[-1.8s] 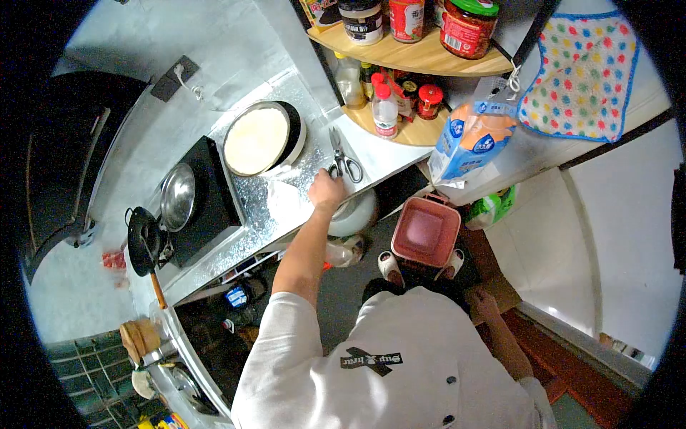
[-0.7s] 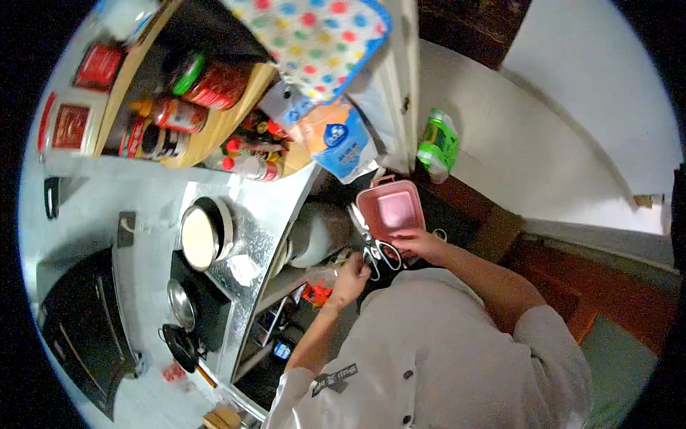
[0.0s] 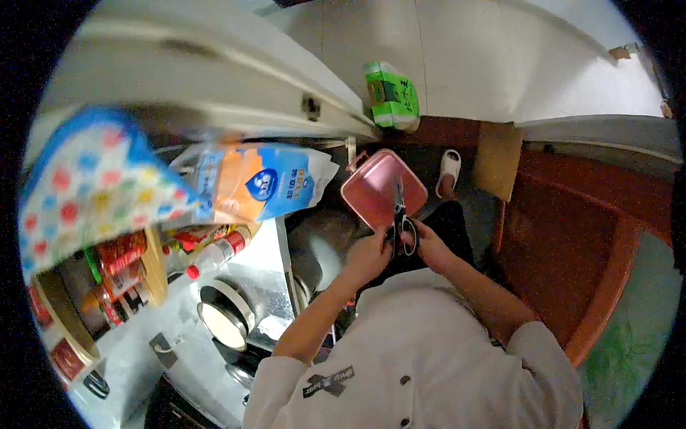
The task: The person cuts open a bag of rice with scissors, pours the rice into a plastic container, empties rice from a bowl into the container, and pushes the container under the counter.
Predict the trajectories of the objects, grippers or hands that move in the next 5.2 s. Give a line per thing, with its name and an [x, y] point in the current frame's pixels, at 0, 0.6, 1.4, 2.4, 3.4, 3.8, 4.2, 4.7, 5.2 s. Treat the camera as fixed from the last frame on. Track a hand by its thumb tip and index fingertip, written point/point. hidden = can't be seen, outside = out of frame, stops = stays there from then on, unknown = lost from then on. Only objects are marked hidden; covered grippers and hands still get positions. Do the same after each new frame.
black and white scissors: [401, 218] [461, 171] [431, 173] [421, 155] [397, 143] [399, 129] [399, 129] [400, 126] [399, 120]
left hand: [389, 246]/[386, 225] [397, 132]/[392, 131] [392, 122]/[387, 124] [394, 127]/[388, 126] [391, 122]/[383, 125] [392, 128]/[387, 125] [396, 124]/[391, 122] [397, 118]/[394, 125] [394, 117]/[391, 125]
right hand: [402, 235]/[396, 220] [460, 178]/[457, 180] [434, 175]/[429, 176] [420, 156]/[415, 159] [401, 143]/[394, 146] [399, 130]/[393, 132] [398, 131]/[392, 131] [401, 129]/[395, 131] [400, 123]/[395, 127]

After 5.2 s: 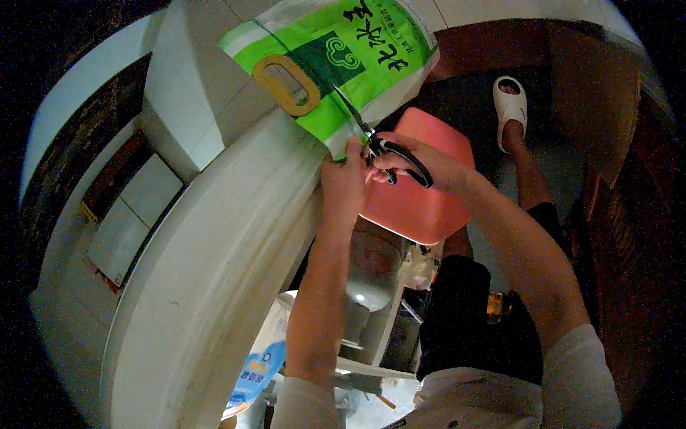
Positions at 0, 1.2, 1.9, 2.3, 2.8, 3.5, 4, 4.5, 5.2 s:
black and white scissors: [374, 142] [375, 143] [354, 112] [345, 95] [341, 81] [323, 63] [499, 190] [446, 271] [346, 366]
green rice bag: [345, 64] [343, 62] [349, 50] [346, 50] [344, 54] [334, 43] [340, 58] [349, 77] [349, 77]
left hand: [359, 139]/[363, 152] [352, 134]/[360, 156] [338, 135]/[351, 160] [336, 137]/[346, 158] [327, 137]/[340, 157] [253, 129]/[281, 161] [256, 143]/[281, 144] [350, 268]/[343, 236] [344, 382]/[350, 372]
right hand: [376, 159]/[371, 160] [372, 159]/[372, 166] [351, 130]/[353, 139] [343, 111]/[347, 119] [330, 84]/[351, 108] [310, 74]/[324, 92] [500, 204]/[489, 206] [433, 291]/[435, 284] [353, 395]/[336, 381]

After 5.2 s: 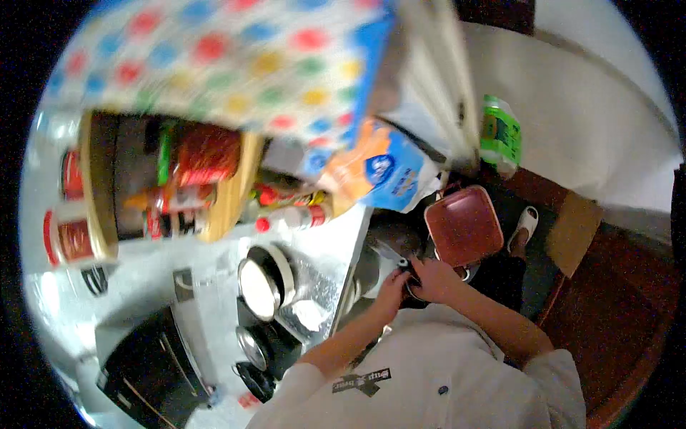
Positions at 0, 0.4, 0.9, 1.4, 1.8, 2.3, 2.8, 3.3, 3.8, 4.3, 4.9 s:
black and white scissors: [405, 268] [338, 258] [313, 251] [310, 255] [310, 255] hidden hidden hidden hidden hidden hidden
green rice bag: [499, 136] [499, 136] [499, 136] [499, 136] [499, 136] [499, 136] [494, 131] [488, 129] [487, 130] [492, 142] [523, 176]
left hand: [408, 273]/[413, 270] [330, 267]/[334, 262] [305, 263]/[303, 258] [405, 278]/[407, 268] [508, 223]/[507, 224] [488, 162]/[483, 154] [497, 150]/[496, 138] [499, 161]/[498, 149] [499, 160]/[493, 145] [503, 163]/[497, 166] [502, 180]/[504, 179]
right hand: [414, 286]/[415, 259] [365, 300]/[357, 280] [445, 300]/[451, 280] [461, 284]/[464, 274] [522, 251]/[522, 248] [531, 265]/[531, 263] [528, 151]/[528, 147] [499, 140]/[492, 136] [498, 122]/[498, 111] [491, 117]/[495, 123] [548, 182]/[544, 188]

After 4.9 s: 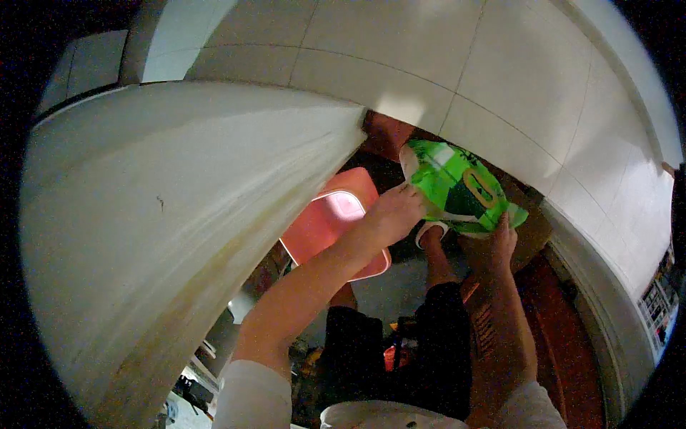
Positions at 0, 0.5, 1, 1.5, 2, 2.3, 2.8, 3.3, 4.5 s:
green rice bag: [457, 187] [455, 190] [455, 199] [447, 202] [450, 198] [453, 196] [454, 200] [451, 195] [449, 211]
left hand: [410, 209]/[414, 205] [411, 218]/[415, 210] [414, 224]/[416, 218] [411, 210]/[411, 205] [462, 243]/[487, 221] [470, 239]/[480, 225] [485, 267]/[484, 237] [467, 232]/[451, 217] [492, 261]/[475, 258]
right hand: [503, 213]/[493, 213] [484, 226]/[501, 192] [500, 205]/[500, 172] [468, 250]/[489, 219] [489, 249]/[491, 240] [487, 247]/[492, 237] [495, 255]/[493, 241] [470, 248]/[489, 230] [478, 256]/[478, 251]

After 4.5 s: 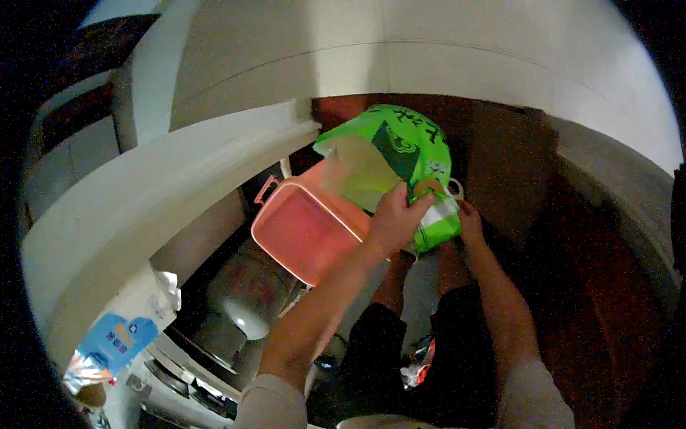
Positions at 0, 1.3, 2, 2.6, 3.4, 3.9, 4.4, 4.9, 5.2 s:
green rice bag: [393, 165] [397, 331] [380, 336] [366, 318] [356, 305] [347, 310] stops
left hand: [431, 199]/[415, 202] [377, 428]/[383, 412] [360, 389]/[363, 373] [327, 348]/[334, 339] [307, 316]/[316, 304] [296, 306]/[306, 300] [298, 312]/[309, 304] [298, 305]/[309, 299] [299, 290]/[308, 286]
right hand: [452, 206]/[454, 201] [468, 293]/[456, 288] [449, 334]/[441, 328] [435, 336]/[436, 330] [420, 343]/[429, 341] [410, 354]/[410, 353] [403, 365]/[405, 362] [400, 376]/[405, 378] [400, 374]/[406, 376]

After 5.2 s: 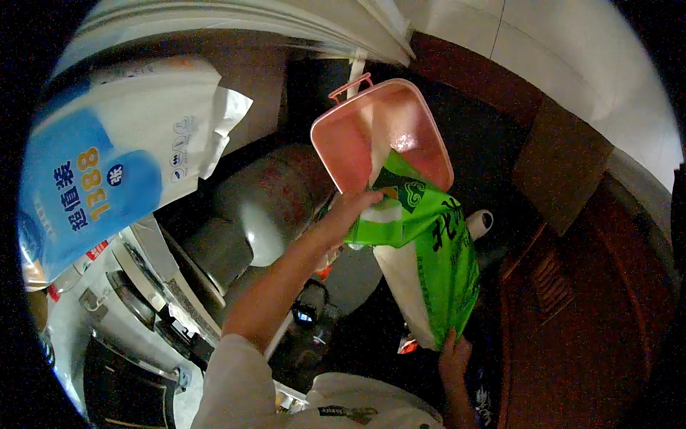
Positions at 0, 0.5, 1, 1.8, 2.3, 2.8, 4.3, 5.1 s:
green rice bag: [422, 245] [421, 241] [419, 240] [414, 237] [411, 235] [405, 238] [407, 226] [408, 227]
left hand: [378, 196]/[384, 198] [379, 179]/[389, 181] [379, 169]/[389, 173] [378, 157]/[388, 163] [378, 152]/[387, 160] [373, 151]/[384, 160] [368, 140]/[376, 147] [367, 138]/[374, 145]
right hand: [452, 332]/[452, 337] [451, 328]/[446, 331] [448, 329]/[441, 332] [437, 333]/[434, 334] [429, 336]/[428, 339] [422, 344]/[422, 343] [429, 333]/[441, 322] [407, 349]/[422, 339]

